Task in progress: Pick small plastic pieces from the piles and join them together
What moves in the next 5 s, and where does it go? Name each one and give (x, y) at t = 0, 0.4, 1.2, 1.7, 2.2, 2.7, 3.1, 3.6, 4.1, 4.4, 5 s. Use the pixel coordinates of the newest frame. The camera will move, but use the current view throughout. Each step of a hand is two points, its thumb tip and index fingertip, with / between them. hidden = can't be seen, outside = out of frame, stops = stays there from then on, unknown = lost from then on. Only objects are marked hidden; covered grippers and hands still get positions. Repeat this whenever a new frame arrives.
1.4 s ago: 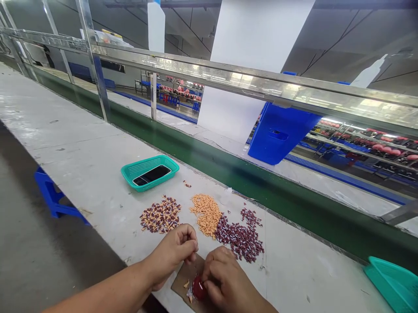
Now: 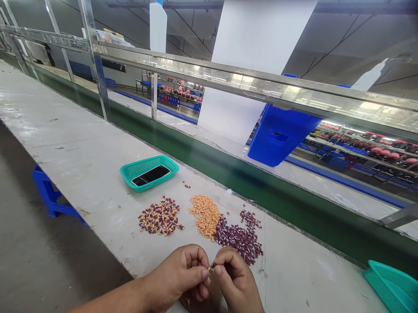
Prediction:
small orange plastic piece: (210, 269) (209, 264) (195, 246) hidden hidden hidden hidden hidden hidden hidden hidden
small purple plastic piece: (213, 267) (212, 265) (197, 246) hidden hidden hidden hidden hidden hidden hidden hidden
small orange plastic piece: hidden hidden hidden hidden hidden hidden hidden (212, 257) (197, 258) (199, 262) (204, 269)
small purple plastic piece: hidden hidden hidden hidden hidden (225, 247) (219, 252) (215, 261) (212, 263) (211, 264) (207, 267)
left hand: (214, 274)/(207, 272) (214, 267)/(205, 268) (197, 249)/(193, 252) (183, 225)/(187, 229) (197, 228)/(200, 235) (199, 238)/(200, 245) (209, 249)/(214, 255) (219, 259)/(213, 258) (199, 257)/(195, 257) (202, 263)/(196, 264) (210, 272)/(202, 272)
right hand: (216, 266)/(215, 271) (213, 265)/(212, 271) (230, 246)/(226, 235) (226, 249)/(222, 252) (226, 249)/(222, 251) (226, 246)/(225, 250) (220, 252)/(217, 252) (219, 266)/(215, 261) (205, 286)/(201, 293) (207, 281)/(204, 285) (210, 267)/(212, 272)

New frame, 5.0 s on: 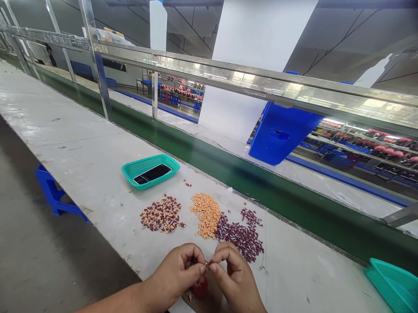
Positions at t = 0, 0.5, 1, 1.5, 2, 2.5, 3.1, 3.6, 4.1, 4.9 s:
small orange plastic piece: (206, 265) (206, 261) (207, 263) (189, 238) hidden hidden hidden hidden hidden hidden
small orange plastic piece: hidden hidden hidden hidden hidden hidden hidden hidden (211, 262) (200, 262)
small purple plastic piece: hidden hidden hidden hidden hidden hidden (218, 244) (219, 250) (214, 264) hidden
left hand: (212, 268)/(203, 269) (211, 261)/(203, 265) (210, 264)/(203, 270) (183, 238)/(185, 243) (194, 230)/(192, 234) (194, 232)/(195, 237) (201, 236)/(201, 240) (211, 247)/(216, 251) (210, 264)/(212, 262) (202, 269)/(198, 265)
right hand: (211, 263)/(213, 268) (211, 262)/(213, 268) (209, 264)/(212, 271) (228, 242)/(225, 238) (223, 246)/(218, 247) (223, 244)/(219, 249) (218, 243)/(215, 241) (220, 251)/(221, 252) (217, 265)/(214, 265) (210, 272)/(207, 277)

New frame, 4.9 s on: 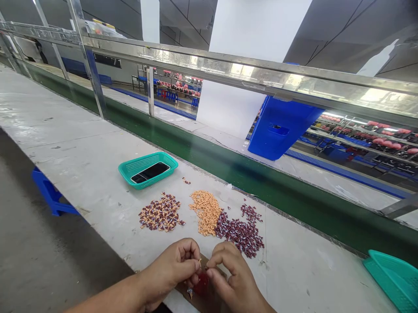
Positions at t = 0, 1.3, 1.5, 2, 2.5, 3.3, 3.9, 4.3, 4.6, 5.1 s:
small orange plastic piece: hidden hidden hidden hidden hidden (215, 246) (196, 240) (202, 257) (206, 263) (206, 259)
small purple plastic piece: hidden hidden hidden hidden hidden (219, 247) (214, 253) (209, 257) stops
left hand: (203, 267)/(198, 263) (210, 267)/(202, 272) (204, 261)/(200, 263) (180, 216)/(184, 217) (199, 228)/(199, 235) (221, 254)/(219, 251) (199, 241)/(197, 244) (206, 259)/(201, 263) (212, 265)/(207, 269) (212, 258)/(205, 262)
right hand: (211, 270)/(208, 275) (206, 267)/(206, 275) (214, 260)/(211, 253) (225, 240)/(215, 238) (223, 240)/(218, 242) (223, 248)/(220, 249) (211, 277)/(203, 281) (211, 259)/(213, 263) stops

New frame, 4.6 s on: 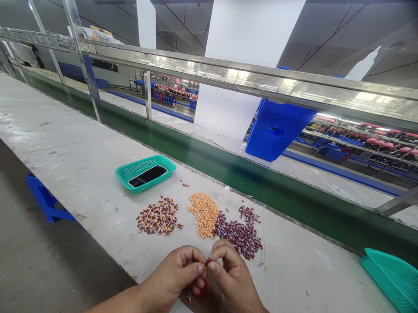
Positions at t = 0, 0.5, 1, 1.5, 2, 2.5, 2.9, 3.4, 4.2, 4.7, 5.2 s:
small orange plastic piece: (204, 266) (204, 262) (204, 261) (192, 244) hidden hidden hidden hidden hidden hidden hidden
small purple plastic piece: (207, 262) (206, 260) (206, 260) (194, 243) hidden hidden hidden hidden hidden hidden hidden
small orange plastic piece: hidden hidden hidden hidden hidden hidden hidden (207, 237) (203, 270) (194, 266) (200, 270)
small purple plastic piece: hidden hidden hidden hidden hidden hidden hidden (211, 251) (206, 273) (204, 271) (202, 269)
left hand: (210, 268)/(205, 272) (210, 261)/(204, 266) (210, 261)/(206, 268) (193, 244)/(193, 248) (191, 231)/(193, 235) (194, 236)/(196, 241) (194, 242)/(199, 246) (201, 236)/(210, 240) (203, 274)/(205, 274) (199, 269)/(192, 272) (207, 273)/(197, 277)
right hand: (209, 262)/(210, 267) (207, 262)/(208, 267) (209, 261)/(208, 269) (228, 239)/(223, 230) (226, 242)/(214, 238) (219, 240)/(212, 238) (222, 242)/(217, 245) (213, 253)/(207, 251) (208, 272)/(209, 273) (208, 278)/(203, 283) (208, 269)/(205, 274)

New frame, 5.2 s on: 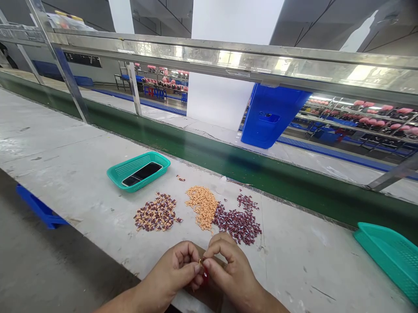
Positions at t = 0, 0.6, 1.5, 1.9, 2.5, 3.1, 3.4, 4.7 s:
small orange plastic piece: (200, 262) (200, 258) (197, 249) hidden hidden hidden hidden hidden
small purple plastic piece: (202, 260) (202, 257) (199, 248) hidden hidden hidden hidden hidden
left hand: (207, 264)/(198, 268) (204, 260)/(197, 265) (199, 249)/(192, 253) (166, 212)/(168, 211) (213, 234)/(212, 238) (207, 243)/(215, 248) (206, 247)/(215, 252) (207, 263)/(201, 269)
right hand: (208, 260)/(206, 265) (204, 260)/(205, 266) (224, 232)/(220, 228) (223, 231)/(218, 233) (230, 229)/(227, 231) (215, 260)/(211, 258) (214, 272)/(209, 262) (206, 257)/(207, 266)

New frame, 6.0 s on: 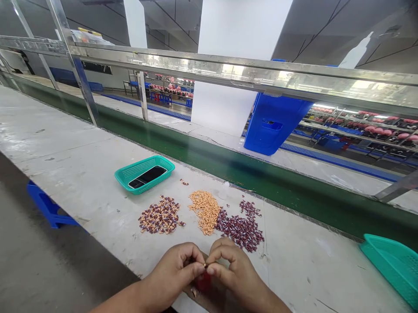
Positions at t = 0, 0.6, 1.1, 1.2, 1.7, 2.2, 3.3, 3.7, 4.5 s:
small purple plastic piece: hidden hidden hidden hidden (225, 235) (212, 257) stops
left hand: (206, 263)/(202, 270) (188, 227)/(192, 228) (199, 222)/(200, 227) (199, 222)/(200, 229) (193, 227)/(197, 233) (211, 246)/(216, 253) (211, 258)/(206, 263) (212, 258)/(208, 264) (213, 255)/(205, 262)
right hand: (208, 263)/(209, 265) (231, 237)/(226, 239) (233, 237)/(228, 238) (232, 237)/(229, 237) (226, 234)/(223, 233) (214, 257)/(210, 259) (215, 256)/(212, 261) stops

